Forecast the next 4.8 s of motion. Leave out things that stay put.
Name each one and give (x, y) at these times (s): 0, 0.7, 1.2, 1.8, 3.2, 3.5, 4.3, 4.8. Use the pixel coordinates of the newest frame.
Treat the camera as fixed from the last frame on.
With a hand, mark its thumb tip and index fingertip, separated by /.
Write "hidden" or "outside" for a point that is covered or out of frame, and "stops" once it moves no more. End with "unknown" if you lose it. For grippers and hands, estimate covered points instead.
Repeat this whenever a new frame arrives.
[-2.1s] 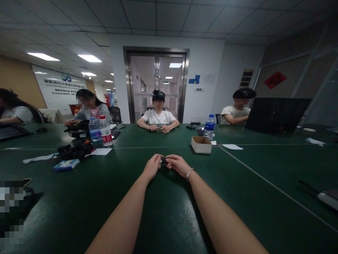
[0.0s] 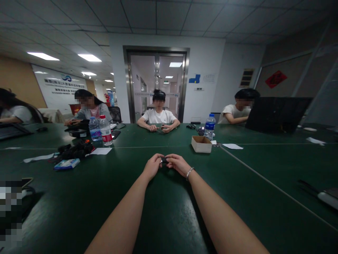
right hand: (166, 159)/(166, 157) (166, 160)/(166, 158) (166, 160)/(166, 157) (167, 160)/(166, 157) (166, 160)/(166, 157) (166, 160)/(166, 157) (164, 162)/(165, 158) (162, 166)/(160, 163)

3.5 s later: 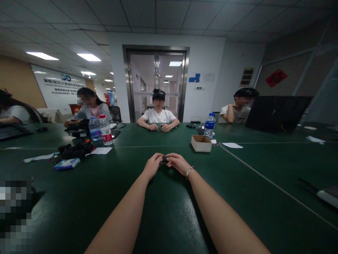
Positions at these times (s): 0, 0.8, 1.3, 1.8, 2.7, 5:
left hand: (161, 157)/(164, 158) (160, 158)/(163, 158) (163, 157)/(164, 160) (166, 161)/(165, 167) unknown
right hand: (166, 159)/(166, 157) (164, 161)/(165, 158) (162, 165)/(160, 163) (165, 169)/(163, 171) unknown

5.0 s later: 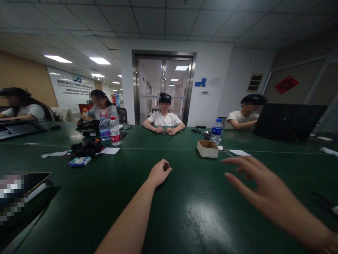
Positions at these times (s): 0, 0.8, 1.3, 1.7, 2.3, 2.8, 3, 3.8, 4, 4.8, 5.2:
small black gadget: (166, 167) (167, 159) stops
left hand: (171, 168)/(170, 166) (170, 158)/(166, 158) (169, 159)/(166, 158) (170, 160)/(167, 159) (170, 160)/(167, 159) (170, 160)/(168, 159) (170, 160)/(168, 159) (169, 156)/(167, 154) (168, 156)/(167, 154) (165, 154)/(164, 163) (166, 155)/(164, 162)
right hand: (216, 171)/(211, 163) (170, 165)/(167, 158) (197, 161)/(195, 158) (233, 167)/(229, 166) (251, 172)/(247, 172) unknown

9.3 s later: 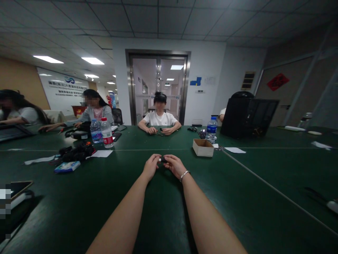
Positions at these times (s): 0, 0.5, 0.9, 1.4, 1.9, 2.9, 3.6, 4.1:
right hand: (165, 158)/(165, 156) (165, 159)/(165, 156) (165, 159)/(166, 156) (165, 160)/(165, 156) (165, 159)/(166, 156) (163, 162)/(164, 157) (161, 165)/(162, 158) (158, 165)/(161, 158)

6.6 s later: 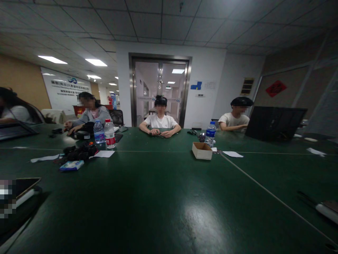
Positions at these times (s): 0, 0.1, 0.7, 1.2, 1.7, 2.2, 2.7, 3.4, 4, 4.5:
small black gadget: hidden hidden (213, 189) (167, 165) (164, 164) stops

